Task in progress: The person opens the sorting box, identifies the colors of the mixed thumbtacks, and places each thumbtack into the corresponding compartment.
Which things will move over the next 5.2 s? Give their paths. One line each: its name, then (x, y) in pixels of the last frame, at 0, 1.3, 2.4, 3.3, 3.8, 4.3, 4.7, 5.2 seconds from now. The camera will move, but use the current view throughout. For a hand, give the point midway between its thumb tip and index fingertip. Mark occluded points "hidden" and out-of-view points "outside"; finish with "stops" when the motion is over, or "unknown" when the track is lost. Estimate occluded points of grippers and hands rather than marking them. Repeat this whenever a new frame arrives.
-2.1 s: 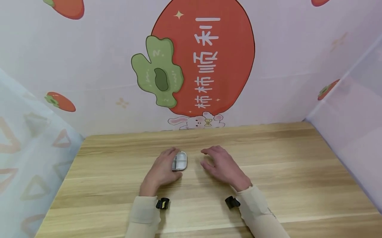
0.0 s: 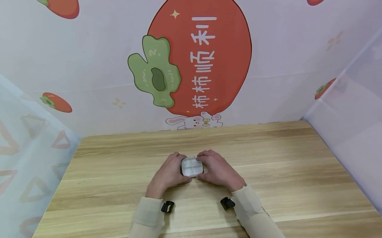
right hand: (194, 169) (195, 168) (195, 165) (196, 158) (197, 153) (197, 151) stops

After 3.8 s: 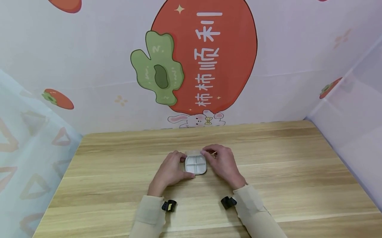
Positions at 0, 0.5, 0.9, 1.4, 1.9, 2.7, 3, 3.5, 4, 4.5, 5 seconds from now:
right hand: (199, 152) (200, 150) (200, 150) (202, 149) (208, 150) (214, 149) (214, 149) (218, 150) (220, 155) (222, 156) (219, 158)

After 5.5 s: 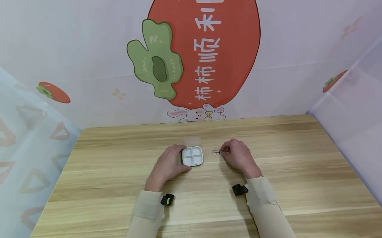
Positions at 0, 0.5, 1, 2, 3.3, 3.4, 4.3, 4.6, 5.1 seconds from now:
white four-compartment sorting box with clear lid: (193, 156) (193, 156) (192, 156) (194, 156) (198, 158) (198, 159) (201, 162) stops
green thumbtack: (220, 151) (220, 150) (214, 146) (211, 146) (196, 153) (196, 153) (197, 155) stops
right hand: (219, 154) (219, 152) (213, 146) (209, 147) (195, 155) stops

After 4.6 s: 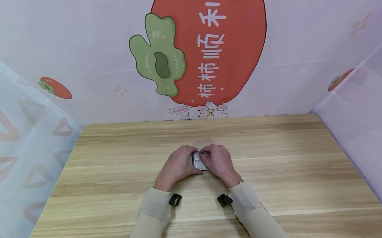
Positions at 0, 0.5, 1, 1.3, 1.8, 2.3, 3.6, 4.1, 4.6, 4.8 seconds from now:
white four-compartment sorting box with clear lid: (203, 161) (203, 161) (204, 161) (203, 161) (202, 160) (201, 158) (197, 155) stops
green thumbtack: (199, 154) (199, 155) (199, 155) (198, 155) (197, 155) (195, 153) (191, 151) stops
right hand: (197, 156) (197, 155) (197, 156) (197, 156) (197, 155) (202, 156) (219, 152) stops

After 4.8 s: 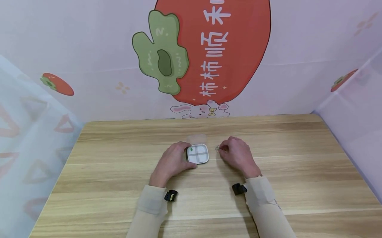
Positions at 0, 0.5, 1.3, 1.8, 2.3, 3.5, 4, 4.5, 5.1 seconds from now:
white four-compartment sorting box with clear lid: (198, 154) (198, 154) (200, 154) (201, 155) (202, 155) (206, 158) stops
green thumbtack: (191, 149) (191, 150) (193, 150) (194, 150) (197, 151) (200, 153) stops
yellow thumbtack: (219, 149) (219, 148) (210, 147) (203, 151) (202, 152) hidden hidden hidden (201, 156)
left hand: (191, 156) (191, 156) (193, 157) (194, 157) (196, 159) (200, 161) stops
right hand: (218, 151) (218, 149) (211, 148) (203, 153) stops

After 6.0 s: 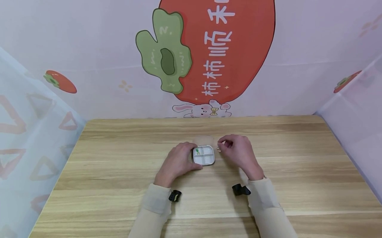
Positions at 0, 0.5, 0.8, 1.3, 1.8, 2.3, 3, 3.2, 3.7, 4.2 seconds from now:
dark thumbtack: hidden (223, 148) (223, 148) (222, 147) (221, 147) (221, 147) (220, 146) (220, 146) (219, 144) (218, 143)

